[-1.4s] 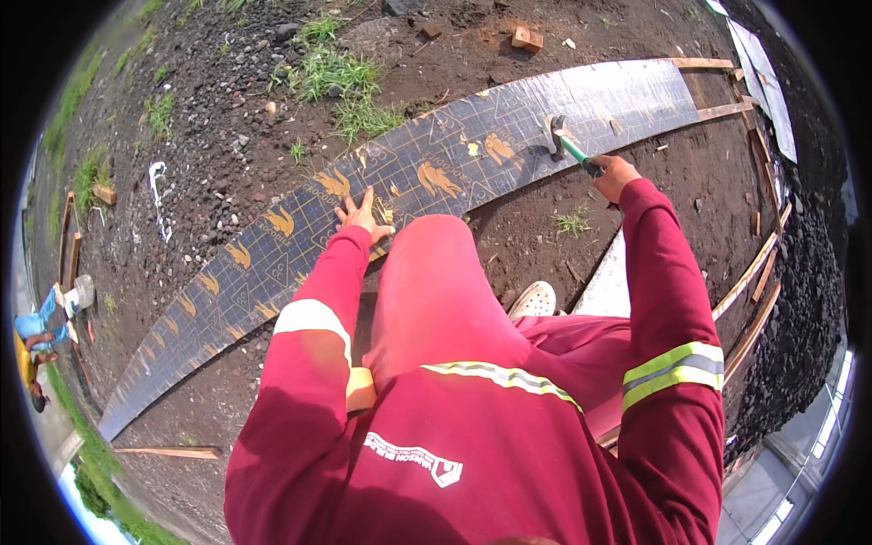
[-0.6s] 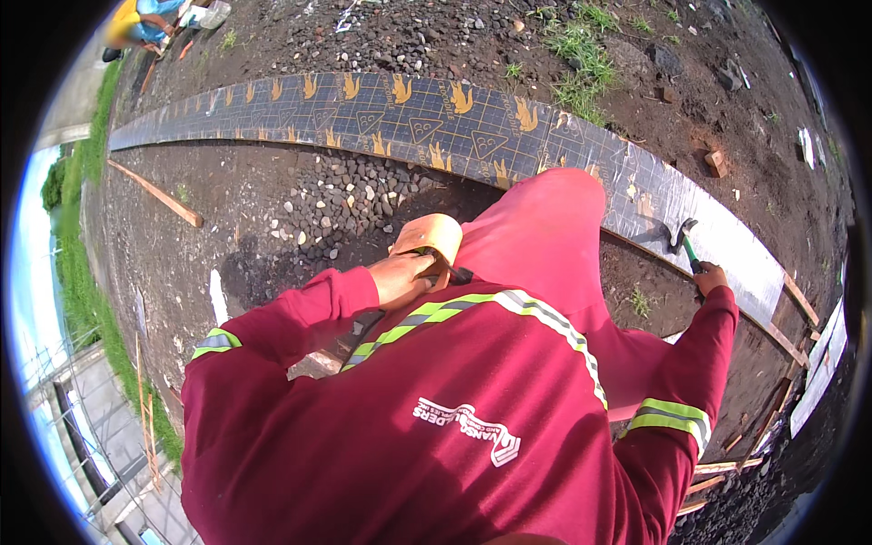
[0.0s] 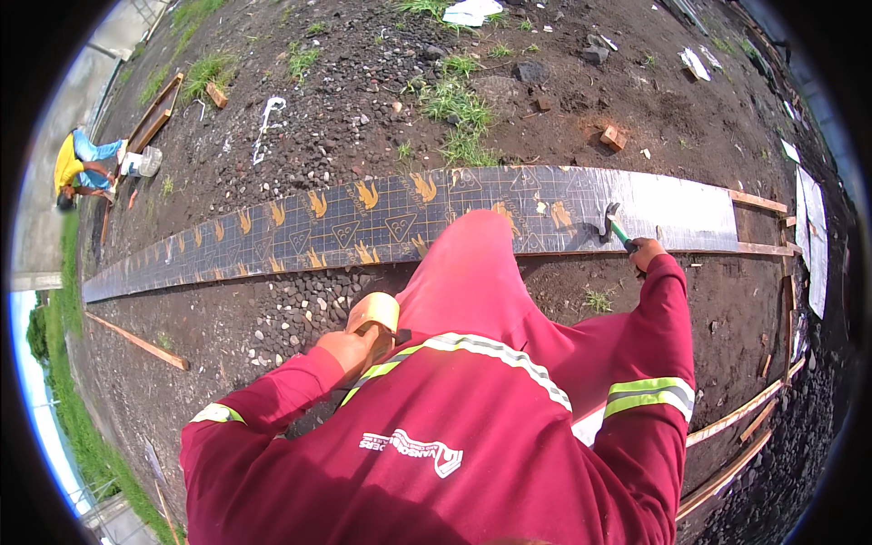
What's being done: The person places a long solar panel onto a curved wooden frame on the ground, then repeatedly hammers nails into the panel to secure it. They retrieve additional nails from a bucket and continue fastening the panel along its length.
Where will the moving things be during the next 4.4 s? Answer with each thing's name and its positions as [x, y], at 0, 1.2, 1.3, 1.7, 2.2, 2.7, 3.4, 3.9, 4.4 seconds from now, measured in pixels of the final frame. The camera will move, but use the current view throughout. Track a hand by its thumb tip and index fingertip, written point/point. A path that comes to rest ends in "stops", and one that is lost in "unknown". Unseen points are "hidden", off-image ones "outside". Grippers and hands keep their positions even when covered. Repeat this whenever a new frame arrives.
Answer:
green-handled claw hammer: [620, 232] [622, 229] [623, 229] [626, 228] [623, 231] [621, 228] [618, 227] [610, 229] [603, 393]
lime green tape measure: hidden [326, 293] [331, 312] [324, 329] stops
left hand: [372, 349]/[368, 332] [326, 295]/[316, 300] [325, 309]/[317, 318] [367, 338]/[370, 336] [429, 330]/[414, 323] [431, 322]/[422, 325] [353, 255]/[363, 245] [446, 170]/[438, 158] [229, 425]/[225, 426]
right hand: [632, 255]/[628, 243] [643, 249]/[637, 235] [642, 247]/[637, 234] [647, 248]/[642, 233] [643, 250]/[636, 238] [640, 248]/[634, 234] [640, 244]/[630, 234] [630, 256]/[626, 245] [594, 429]/[598, 432]

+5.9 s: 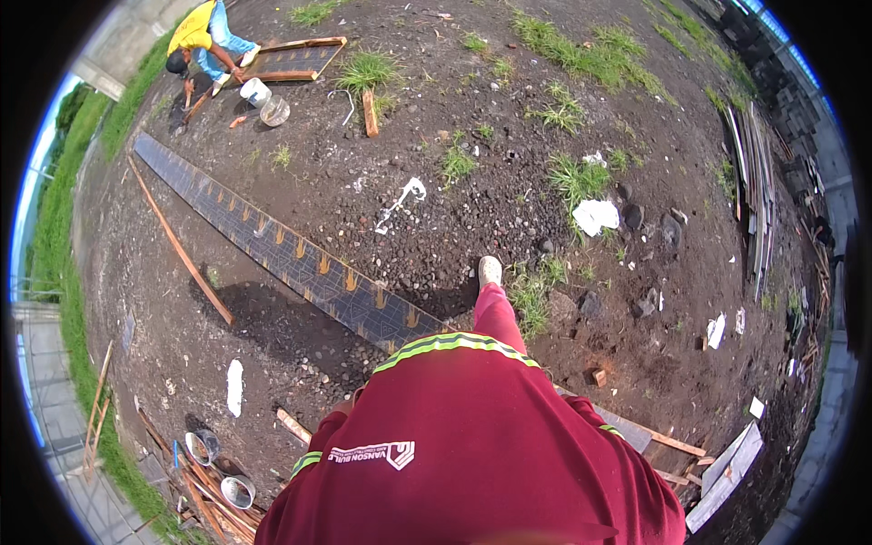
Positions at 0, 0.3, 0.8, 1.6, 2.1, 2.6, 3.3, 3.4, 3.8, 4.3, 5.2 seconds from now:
green-handled claw hammer: hidden [579, 256] [533, 161] [404, 97] [351, 27] [316, 60] [336, 37] [338, 36] [335, 38] [343, 36] [345, 36]
left hand: [357, 401]/[356, 405] [360, 298]/[359, 300] [353, 308]/[350, 312] [299, 240]/[302, 246] [249, 145]/[247, 157] [262, 114]/[257, 124] [288, 129]/[277, 133] stops
right hand: [552, 404]/[559, 404] [582, 277]/[593, 278] [541, 168]/[547, 174] [412, 98]/[424, 98] [354, 37]/[361, 36] [316, 55]/[324, 51] [329, 33]/[334, 28] [330, 32]/[336, 27] [326, 35]/[334, 28] [333, 33]/[342, 26] [336, 33]/[343, 31]

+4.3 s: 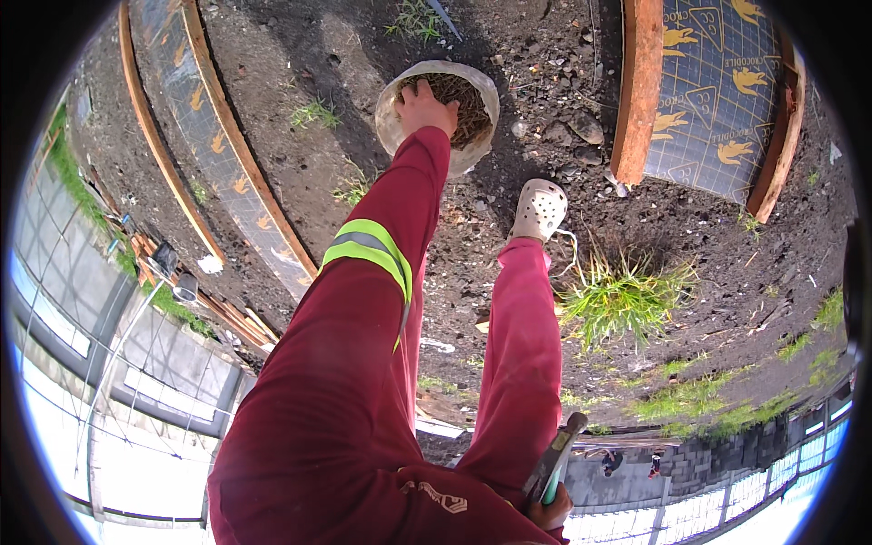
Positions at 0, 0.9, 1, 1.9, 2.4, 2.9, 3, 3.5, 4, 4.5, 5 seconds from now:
green-handled claw hammer: [556, 467] [557, 465] [557, 465] [555, 460] [551, 458] [540, 432] [541, 425] [561, 391] [642, 427] [726, 318] [691, 327]
handful of rusty nails: hidden hidden hidden [430, 97] [433, 106] [416, 115] [410, 121] [307, 246] [179, 445] [244, 461] [260, 444]
left hand: [456, 105]/[420, 82] [454, 111]/[431, 89] [454, 113]/[432, 90] [454, 113]/[440, 99] [453, 115]/[440, 105] [432, 124]/[426, 118] [428, 130]/[424, 123] [329, 276]/[342, 244] [200, 468]/[197, 450] [253, 474]/[254, 463] [262, 454]/[264, 439]
right hand: [536, 487]/[548, 493] [541, 484]/[548, 483] [540, 486]/[547, 483] [536, 481]/[542, 481] [528, 479]/[540, 486] [522, 459]/[528, 459] [520, 453]/[527, 451] [529, 419]/[541, 419] [595, 432]/[596, 442] [666, 375]/[672, 357] [654, 404]/[667, 383]

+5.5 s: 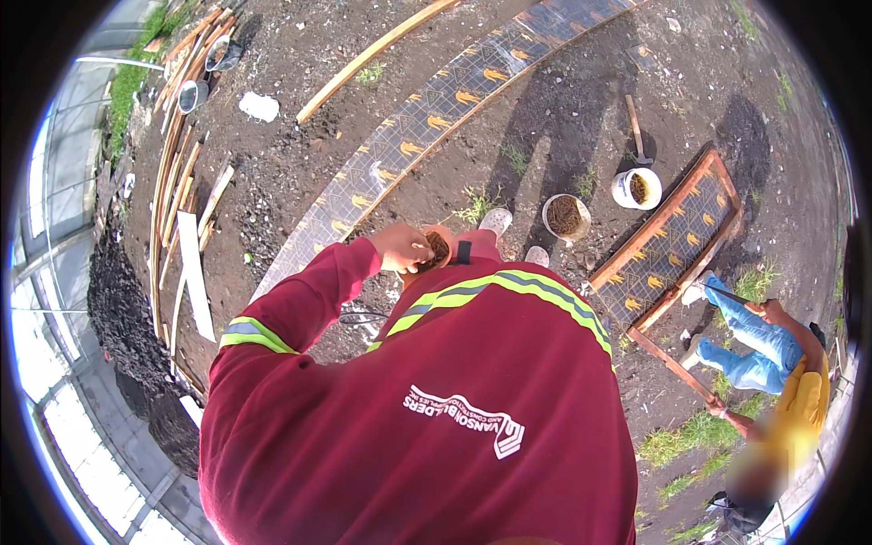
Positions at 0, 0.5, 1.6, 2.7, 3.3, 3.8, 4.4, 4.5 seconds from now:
green-handled claw hammer: hidden hidden [497, 174] [362, 184] [314, 227] [283, 257] [229, 282] [228, 283]
single nail: hidden [402, 271] [392, 394] hidden hidden hidden hidden hidden
left hand: [427, 252]/[424, 258] [403, 280]/[405, 267] [391, 398]/[391, 395] [468, 382]/[474, 382] [393, 415]/[397, 413] [381, 412]/[388, 411] [290, 417]/[291, 414] [285, 417]/[286, 414]
right hand: [601, 369]/[603, 366] [659, 365]/[663, 361] [534, 204]/[543, 195] [377, 181]/[381, 171] [335, 228]/[341, 214] [286, 257]/[290, 245] [229, 286]/[235, 277] [228, 287]/[233, 278]

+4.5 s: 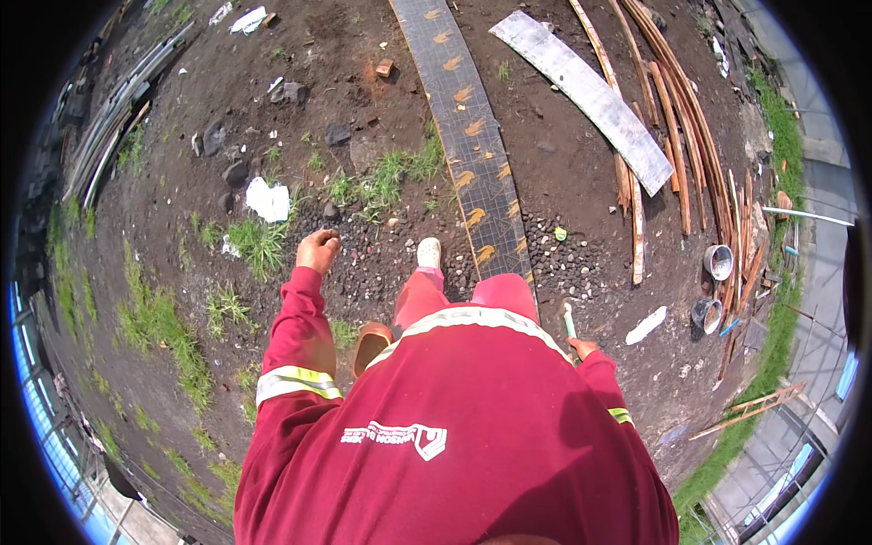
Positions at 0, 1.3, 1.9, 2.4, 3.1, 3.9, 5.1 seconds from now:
green-handled claw hammer: [570, 323] [623, 121] [609, 112] [598, 118] [602, 109] [512, 125] [509, 146]
single nail: hidden hidden hidden hidden [546, 211] [485, 161] [485, 156]
left hand: [334, 244]/[335, 237] [513, 281]/[502, 277] [606, 309]/[604, 311] [585, 271]/[582, 272] [548, 210]/[543, 213] [484, 161]/[481, 160] [488, 158]/[485, 156]
right hand: [567, 334]/[566, 345] [629, 136]/[634, 142] [614, 120]/[617, 117] [587, 125]/[590, 121] [627, 127]/[629, 128] [537, 141]/[540, 140] [533, 152]/[535, 148]

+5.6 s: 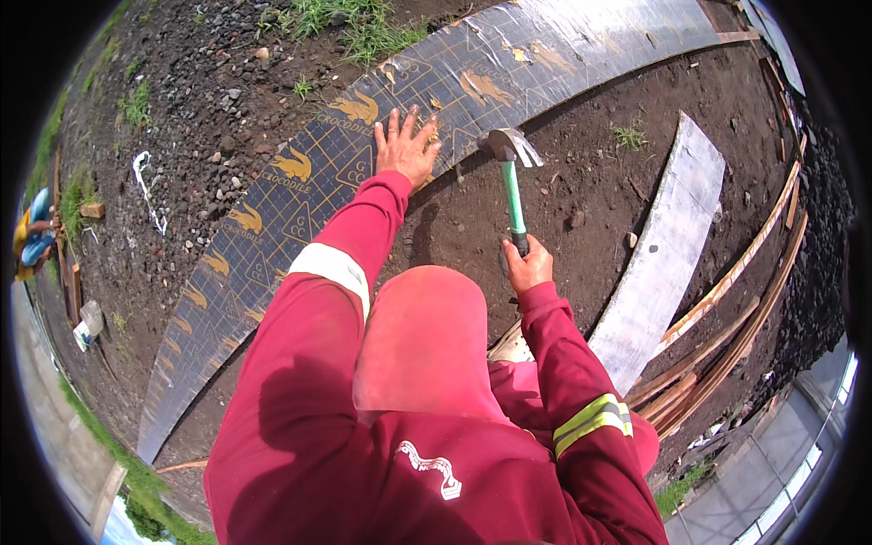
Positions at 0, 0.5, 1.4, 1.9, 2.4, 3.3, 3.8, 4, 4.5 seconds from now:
green-handled claw hammer: [512, 188] [513, 174] [511, 174] [502, 180] [492, 183] [608, 103] [658, 84] [722, 197] [789, 186]
right hand: [507, 241]/[515, 245] [503, 221]/[508, 235] [513, 232]/[522, 236] [506, 235]/[518, 239] [503, 234]/[516, 232] [529, 196]/[535, 199] [572, 169]/[571, 174] [579, 185]/[575, 187] [653, 149]/[646, 151]

